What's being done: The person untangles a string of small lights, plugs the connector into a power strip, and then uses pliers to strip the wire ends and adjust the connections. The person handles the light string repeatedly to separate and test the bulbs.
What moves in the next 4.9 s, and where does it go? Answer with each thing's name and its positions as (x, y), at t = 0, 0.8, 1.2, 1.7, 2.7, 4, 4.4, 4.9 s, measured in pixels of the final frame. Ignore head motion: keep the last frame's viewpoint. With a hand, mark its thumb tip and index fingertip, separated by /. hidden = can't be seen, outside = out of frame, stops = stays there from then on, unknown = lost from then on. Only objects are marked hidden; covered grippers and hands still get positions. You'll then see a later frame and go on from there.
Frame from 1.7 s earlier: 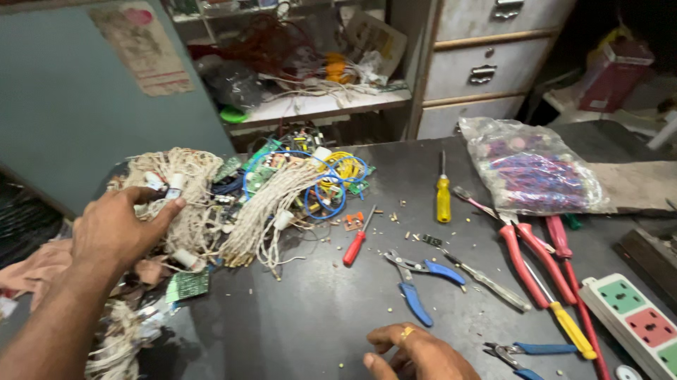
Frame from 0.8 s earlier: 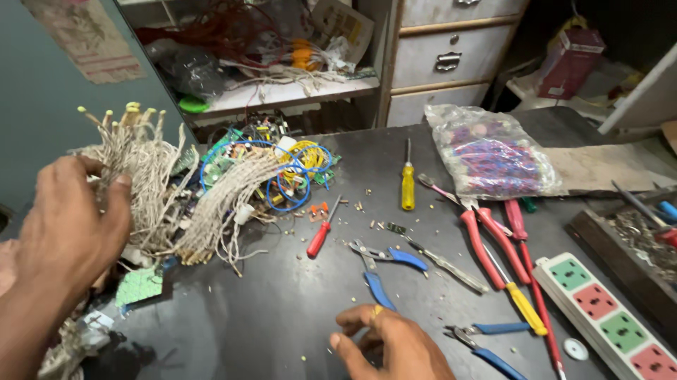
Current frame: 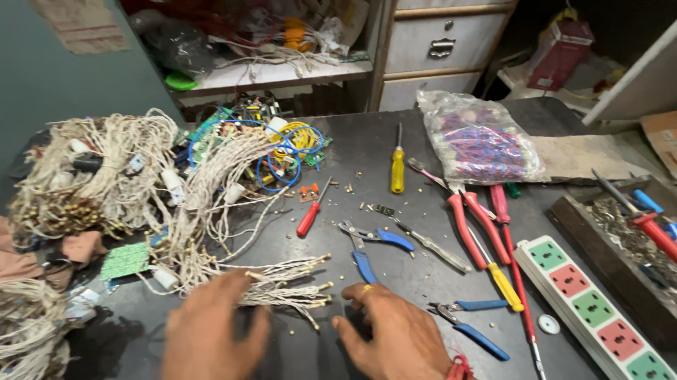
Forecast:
white string of small lights with connector: (254, 283) (245, 282) (252, 294) (364, 274) (341, 292) (340, 294) (335, 293) (334, 291)
left hand: (267, 310)/(254, 266) (211, 268)/(160, 245) (226, 284)/(187, 265) unknown
right hand: (338, 323)/(348, 290) (334, 334)/(342, 297) (310, 319)/(317, 342) (357, 299)/(348, 292) (353, 320)/(364, 285) (364, 305)/(370, 278) (354, 311)/(366, 287) (354, 316)/(360, 287)

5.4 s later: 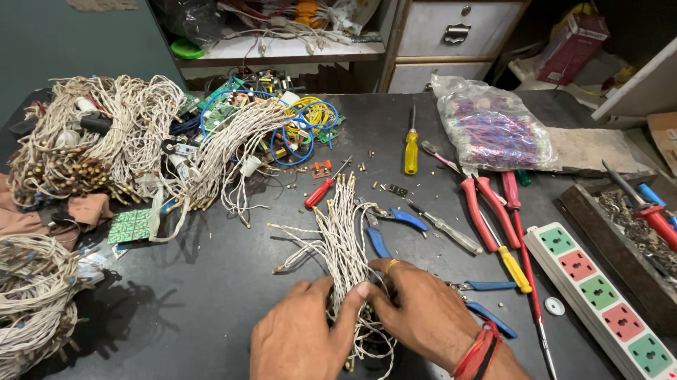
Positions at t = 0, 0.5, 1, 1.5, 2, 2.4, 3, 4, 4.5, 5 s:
white string of small lights with connector: (346, 264) (344, 265) (343, 262) (342, 264) (340, 266) (348, 270) (346, 265) (324, 270) (312, 259) (321, 259)
left hand: (361, 291)/(329, 287) (372, 302)/(338, 281) (369, 299)/(334, 282) (350, 297)/(329, 277) (302, 287)/(297, 285) (305, 295)/(303, 293) (313, 284)/(310, 284) (298, 280)/(295, 286) (363, 315)/(355, 294) (360, 297)/(347, 286)
right hand: (367, 290)/(374, 259) (365, 292)/(365, 263) (365, 291)/(365, 263) (365, 285)/(365, 260) (349, 349)/(340, 300) (371, 296)/(366, 274) (361, 287)/(361, 263) (344, 287)/(335, 285) (369, 326)/(350, 282) (406, 259)/(393, 259)

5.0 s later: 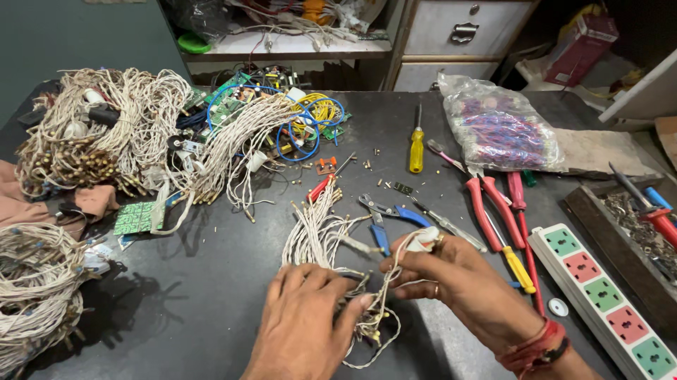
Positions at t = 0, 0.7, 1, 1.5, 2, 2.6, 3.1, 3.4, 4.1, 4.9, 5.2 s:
white string of small lights with connector: (323, 255) (268, 269) stops
left hand: (361, 294)/(348, 283) (378, 307)/(365, 294) (354, 288)/(349, 290) (359, 271)/(373, 241) (382, 298)/(361, 263) (369, 295)/(364, 271) (377, 301)/(366, 279) (377, 311)/(368, 286) (384, 286)/(375, 268) (373, 271)/(372, 258) (380, 284)/(381, 260)
right hand: (408, 257)/(394, 257) (404, 262)/(397, 264) (420, 244)/(409, 239) (402, 262)/(384, 265) (416, 236)/(400, 241) (442, 218)/(426, 221) (441, 220)/(427, 225) (449, 219)/(428, 223) (393, 265)/(386, 279) (392, 288)/(380, 295) (414, 254)/(402, 254)

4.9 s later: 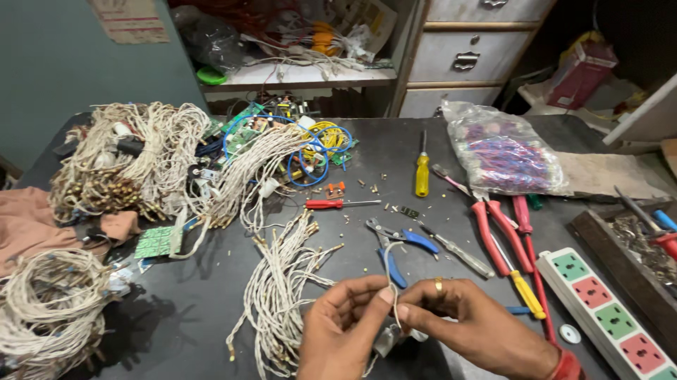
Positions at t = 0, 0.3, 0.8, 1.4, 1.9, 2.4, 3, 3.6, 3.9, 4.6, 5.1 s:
white string of small lights with connector: (282, 293) (282, 293) (279, 293) (282, 288) (280, 288) (301, 301) (322, 292) (325, 288) stops
left hand: (386, 297)/(385, 283) (393, 310)/(394, 286) (378, 302)/(374, 272) (374, 296)/(372, 282) (373, 297)/(369, 283) (476, 280)/(475, 261) (571, 267)/(565, 264) (554, 271)/(561, 266) (557, 273)/(567, 270) (564, 280)/(572, 273) (575, 290)/(575, 275)
right hand: (405, 315)/(393, 321) (427, 281)/(414, 280) (427, 269)/(416, 256) (450, 267)/(447, 270) (476, 274)/(473, 275) (584, 273)/(583, 282) (615, 291)/(621, 298) (615, 306)/(622, 314) (614, 308)/(625, 320) (608, 307)/(621, 319) (606, 304)/(615, 313)

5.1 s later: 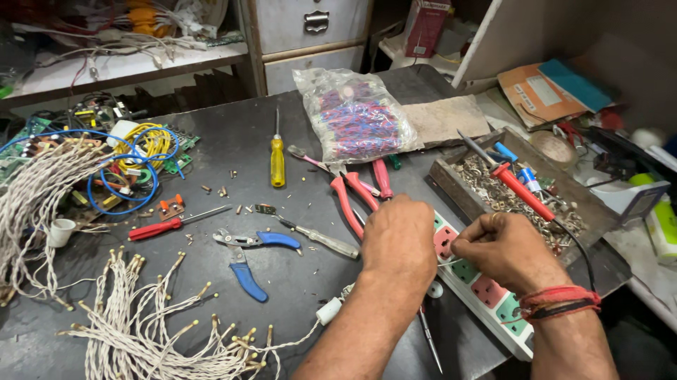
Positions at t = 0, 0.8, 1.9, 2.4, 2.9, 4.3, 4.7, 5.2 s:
right hand: (455, 247)/(464, 252) (451, 251)/(462, 256) (460, 250)/(469, 258) (461, 249)/(472, 260) (461, 249)/(475, 263) (450, 253)/(461, 257) (448, 255)/(460, 258) (452, 236)/(461, 242)

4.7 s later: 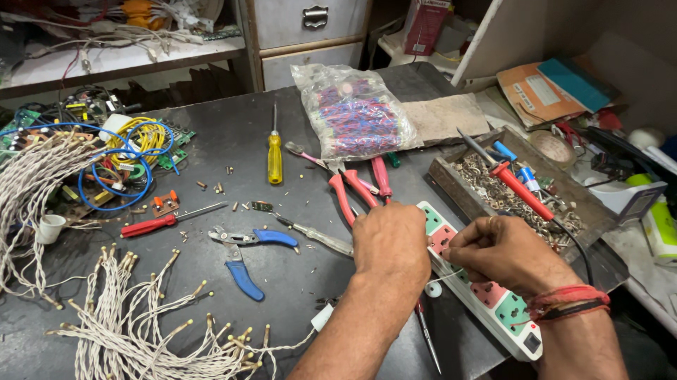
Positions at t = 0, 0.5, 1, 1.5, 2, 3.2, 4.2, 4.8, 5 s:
white string of small lights with connector: (143, 332) (138, 334) (150, 347) outside outside (153, 349) (128, 339) (121, 351) (117, 352)
left hand: (413, 242)/(411, 237) (425, 240)/(409, 236) (280, 368)/(274, 356) (12, 367)/(1, 368) outside (179, 378)/(177, 369) (207, 358)/(199, 350) outside/(225, 373) (224, 379)/(219, 367)
right hand: (445, 254)/(457, 257) (450, 234)/(458, 241) (475, 220)/(482, 224) (352, 292)/(356, 290) (292, 375)/(297, 360) (296, 315)/(303, 306) (329, 303)/(332, 296) (292, 287)/(293, 278) (310, 295)/(313, 284)

